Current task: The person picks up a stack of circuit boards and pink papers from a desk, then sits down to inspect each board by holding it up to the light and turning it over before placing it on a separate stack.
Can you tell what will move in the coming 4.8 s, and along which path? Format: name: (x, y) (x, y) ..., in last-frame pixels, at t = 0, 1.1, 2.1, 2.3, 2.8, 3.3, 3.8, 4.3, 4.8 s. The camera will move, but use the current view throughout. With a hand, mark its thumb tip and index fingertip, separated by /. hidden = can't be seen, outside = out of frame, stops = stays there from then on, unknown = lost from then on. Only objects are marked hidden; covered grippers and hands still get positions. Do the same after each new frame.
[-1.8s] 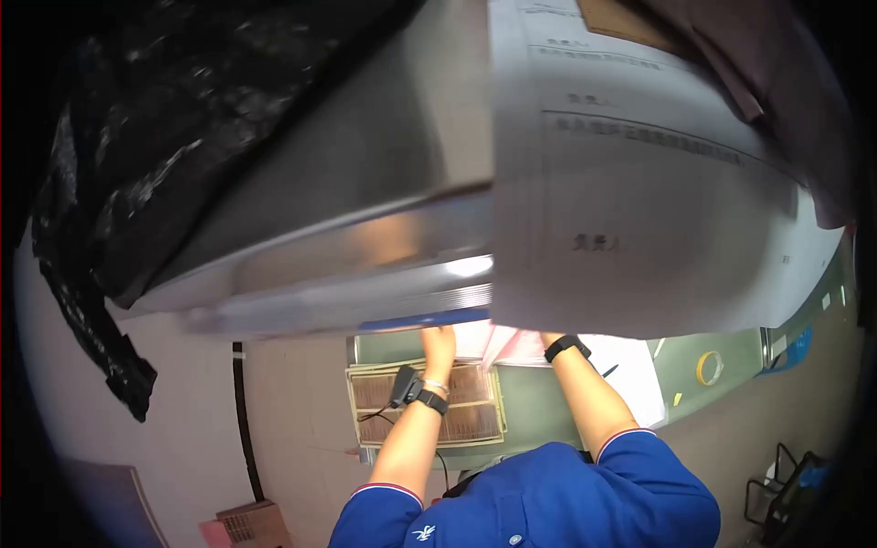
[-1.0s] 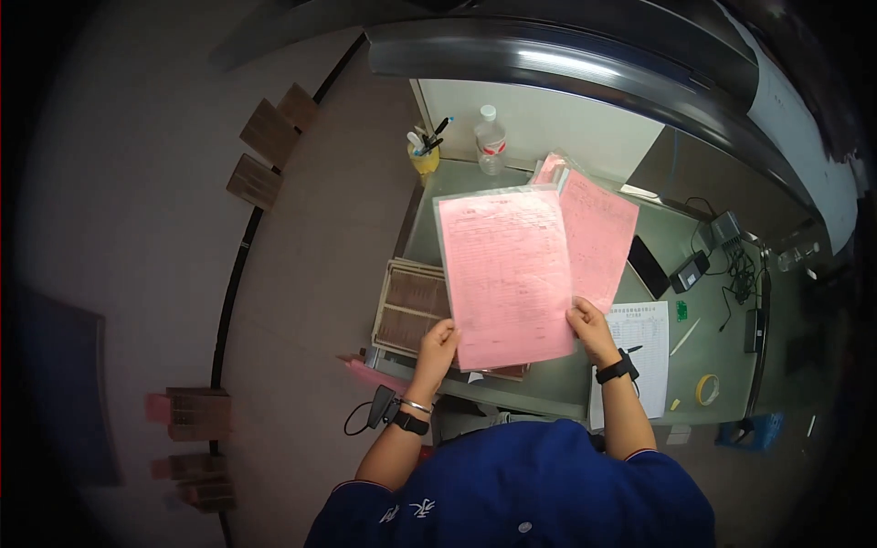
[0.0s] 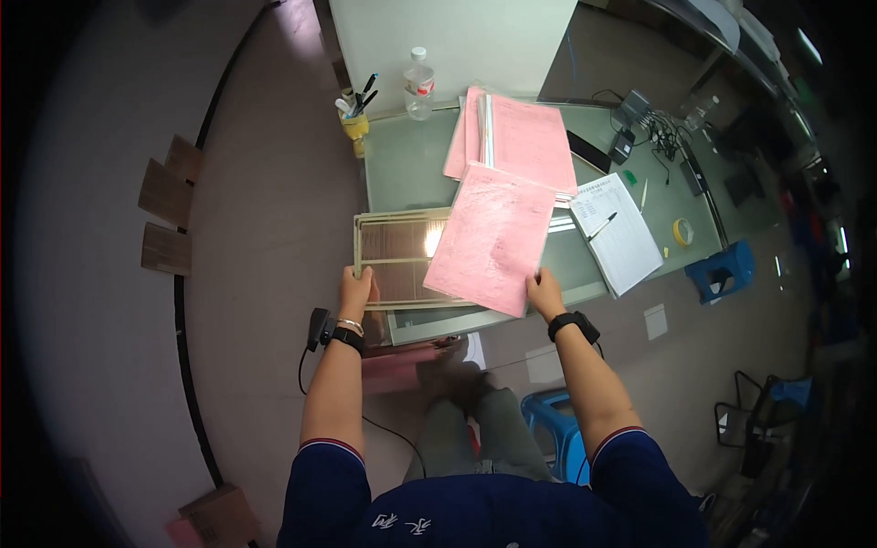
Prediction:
pink paper in plastic sleeve: (491, 240) (588, 439) (538, 452) stops
stack of copper circuit boards: (436, 259) (523, 368) (574, 415) (576, 414) (567, 408) (550, 412) (552, 421) (552, 445) (533, 454)
blue plastic stool: (555, 427) (555, 427) (555, 427) (555, 427) (586, 450) (567, 459) (557, 457) stops
left hand: (370, 267)/(359, 266) (404, 379)/(409, 370) (521, 396)/(518, 392) (523, 398)/(520, 394) (532, 396)/(535, 392) (506, 399)/(513, 393) (484, 407)/(494, 400) (521, 428)/(525, 420) (515, 434)/(521, 414)
right hand: (527, 275)/(535, 278) (585, 474)/(583, 474) (424, 482)/(430, 480) (416, 472)/(421, 470) (506, 438)/(504, 431) (524, 444)/(524, 436) (535, 505)/(546, 491) (572, 495)/(584, 489) (555, 498)/(560, 497)

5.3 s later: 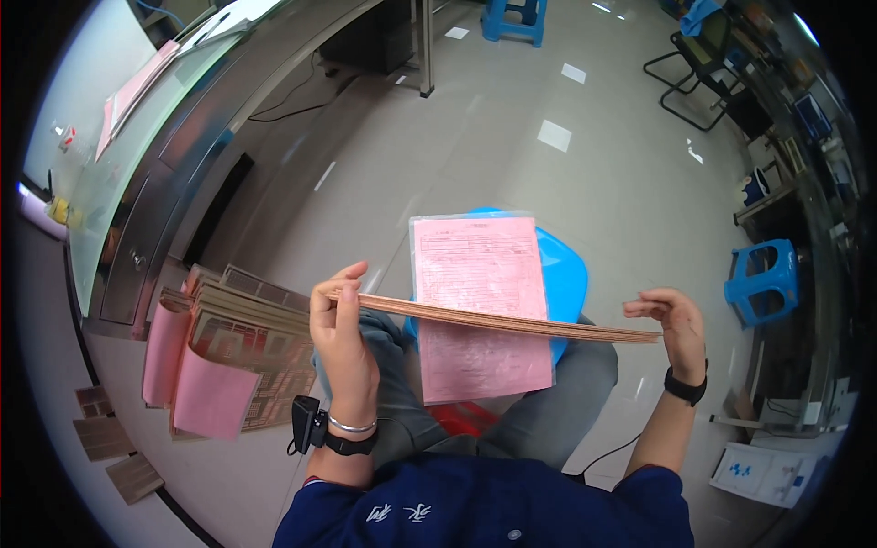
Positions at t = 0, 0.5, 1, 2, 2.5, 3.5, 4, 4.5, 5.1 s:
stack of copper circuit boards: (493, 322) (494, 325) (485, 332) (494, 324) (496, 319) (483, 296) (478, 295) hidden hidden
left hand: (347, 288)/(355, 283) (347, 299)/(352, 276) (344, 305)/(348, 276) (340, 305)/(340, 269) (341, 301)/(337, 267) (375, 293)/(377, 290) (375, 290)/(374, 278) (364, 293)/(364, 277) (365, 297)/(363, 279)
right hand: (679, 311)/(643, 295) (618, 325)/(602, 308) (613, 357)/(594, 318) (612, 338)/(593, 304) (649, 329)/(636, 305) (571, 329)/(586, 301) (556, 334)/(570, 303) (570, 332)/(581, 301) (570, 332)/(582, 301)

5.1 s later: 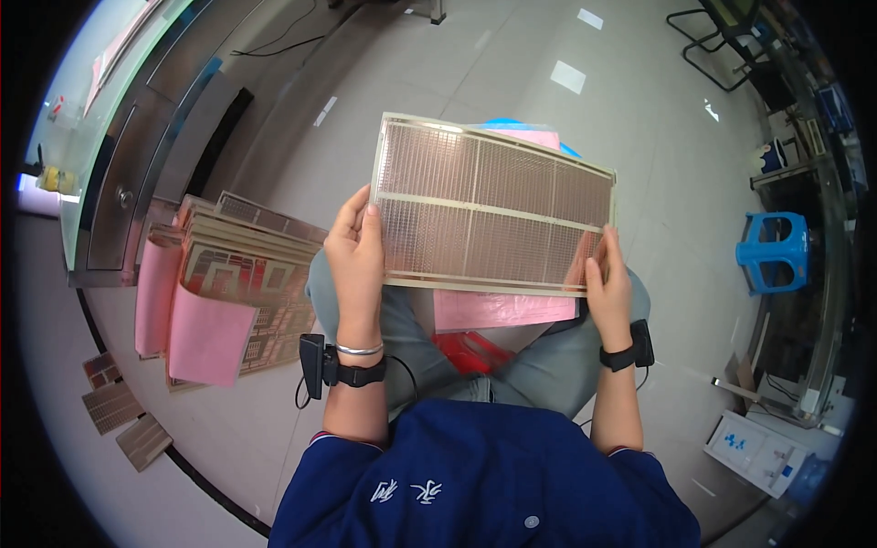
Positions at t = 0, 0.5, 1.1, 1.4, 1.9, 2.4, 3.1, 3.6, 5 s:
copper circuit board: (495, 210) (515, 227) (501, 232) (521, 254) (533, 231) (530, 230) (530, 229) (513, 235) (497, 231)
left hand: (373, 207)/(371, 189) (361, 215)/(364, 198) (346, 220)/(349, 205) (351, 232)/(350, 221) (363, 222)/(382, 193) (367, 220)/(387, 198) (366, 225)/(384, 200) (339, 226)/(354, 204) (327, 224)/(343, 205)
right hand: (596, 261)/(610, 229) (660, 267)/(655, 249) (666, 276)/(665, 255) (688, 267)/(689, 260) (675, 262)/(676, 239) (675, 259)/(677, 236) (674, 258)/(665, 235) (675, 256)/(660, 236) (676, 253)/(653, 230)

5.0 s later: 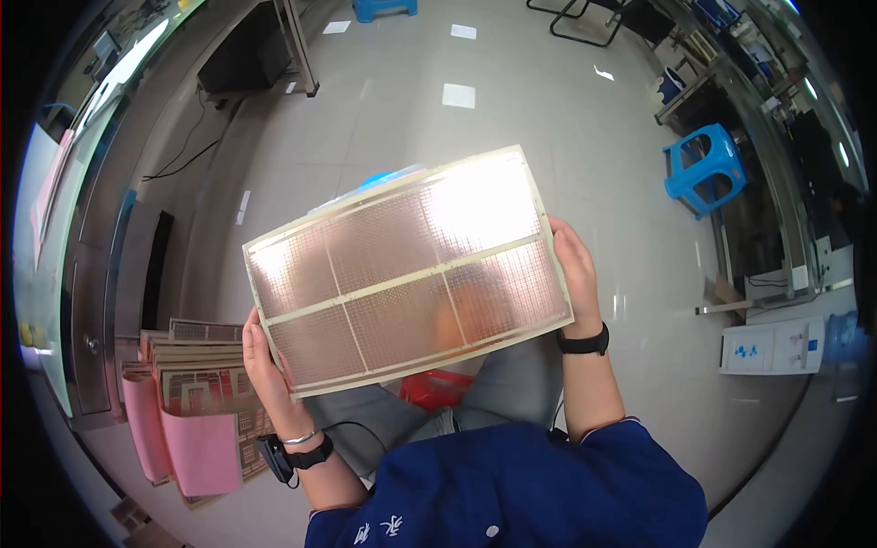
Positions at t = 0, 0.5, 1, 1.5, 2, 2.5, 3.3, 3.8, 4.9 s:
copper circuit board: (407, 277) (401, 282) (399, 274) (366, 290) (333, 327) (297, 442) (255, 417) stops
copper circuit board: hidden hidden hidden hidden hidden (344, 315) (367, 270) (340, 325) (354, 323)
left hand: (252, 327)/(260, 306) (251, 329)/(270, 307) (265, 319)/(286, 299) (267, 354)/(243, 330) (240, 364)/(221, 332) (339, 461)/(334, 437) (251, 405)/(255, 391) (376, 368)/(381, 354) (276, 328)/(307, 308)
right hand: (562, 231)/(534, 220) (563, 225)/(543, 215) (584, 222)/(567, 211) (591, 206)/(558, 208) (549, 219)/(524, 201) (315, 423)/(315, 419) (429, 261)/(419, 244) (410, 369)/(391, 350) unknown

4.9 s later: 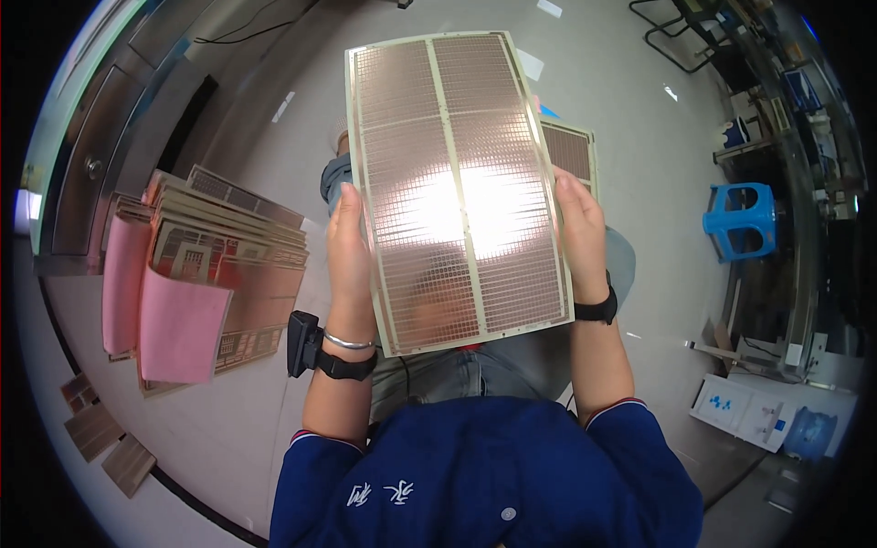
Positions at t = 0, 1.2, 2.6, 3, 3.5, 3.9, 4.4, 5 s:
copper circuit board: (460, 199) (484, 138) (469, 168) (482, 165) (472, 169) (474, 209) (468, 213) (326, 296)
left hand: (345, 186)/(386, 178) (348, 210)/(366, 191) (312, 233)/(341, 215) (284, 235)/(307, 214) (274, 241)/(291, 222) (314, 242)/(294, 218) (270, 255)/(266, 217) (321, 337)/(329, 325)

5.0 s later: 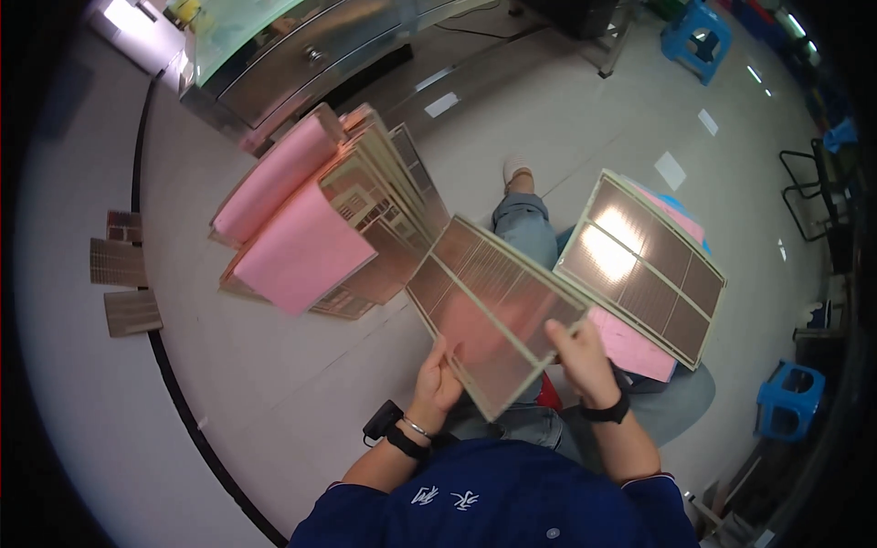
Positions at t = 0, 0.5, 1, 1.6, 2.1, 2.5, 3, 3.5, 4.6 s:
copper circuit board: (493, 312) (400, 283) (396, 268) stops
copper circuit board: (643, 271) (643, 271) (639, 266) (585, 272) (612, 304) (659, 257) (626, 260) (608, 283) (586, 231)
left hand: (433, 336)/(448, 330) (379, 324)/(390, 322) (439, 287)/(453, 285) (547, 302)/(556, 296) (548, 278)/(567, 280) (541, 280)/(571, 272) (492, 263)/(513, 252) (464, 252)/(486, 240) (506, 263)/(532, 238)
right hand: (552, 324)/(544, 316) (582, 324)/(567, 306) (681, 309)/(685, 290) (673, 338)/(675, 318) (673, 316)/(664, 306) (706, 319)/(699, 304) (737, 340)/(733, 317) (725, 343)/(718, 325) (682, 336)/(678, 309)

